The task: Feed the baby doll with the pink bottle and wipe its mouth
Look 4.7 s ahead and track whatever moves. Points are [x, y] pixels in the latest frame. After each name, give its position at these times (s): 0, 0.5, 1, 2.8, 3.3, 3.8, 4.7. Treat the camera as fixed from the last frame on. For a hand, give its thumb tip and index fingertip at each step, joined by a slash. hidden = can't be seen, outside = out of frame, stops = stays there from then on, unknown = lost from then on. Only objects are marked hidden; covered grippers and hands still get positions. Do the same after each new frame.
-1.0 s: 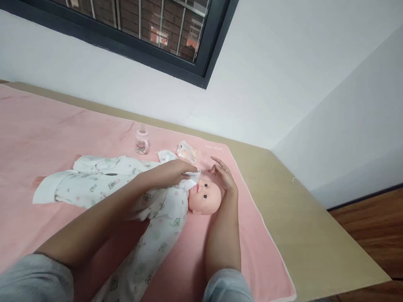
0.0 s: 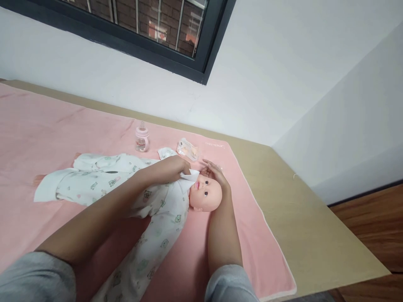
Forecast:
left hand: [171, 176]/[176, 179] [171, 178]/[185, 189] [177, 181]/[180, 189] unknown

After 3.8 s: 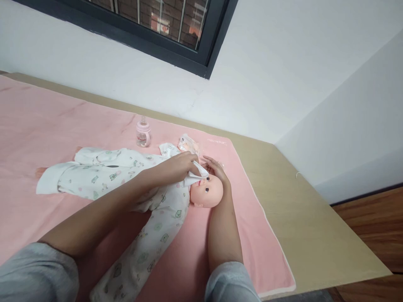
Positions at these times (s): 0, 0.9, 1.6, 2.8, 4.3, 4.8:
white tissue: [197, 174] [198, 174] [175, 147] [194, 133] [193, 144] [193, 144]
left hand: [182, 170]/[198, 181] [182, 171]/[201, 182] [161, 148]/[172, 150] [124, 144]/[136, 137] [137, 125]/[116, 105] [146, 140]/[139, 120]
right hand: [206, 161]/[204, 155] [207, 161]/[205, 157] [181, 165]/[180, 143] [197, 130]/[200, 127] [217, 165]/[226, 160] [217, 171]/[227, 161]

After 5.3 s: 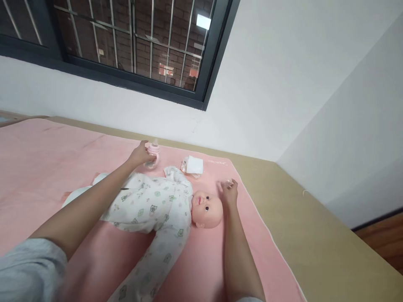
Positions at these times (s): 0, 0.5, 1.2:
pink baby bottle: [152, 154] [169, 161] [175, 180]
clear bottle cap: [219, 178] [214, 159] [185, 165]
left hand: [156, 158]/[148, 142] [170, 169]/[170, 147] [177, 188]/[182, 158]

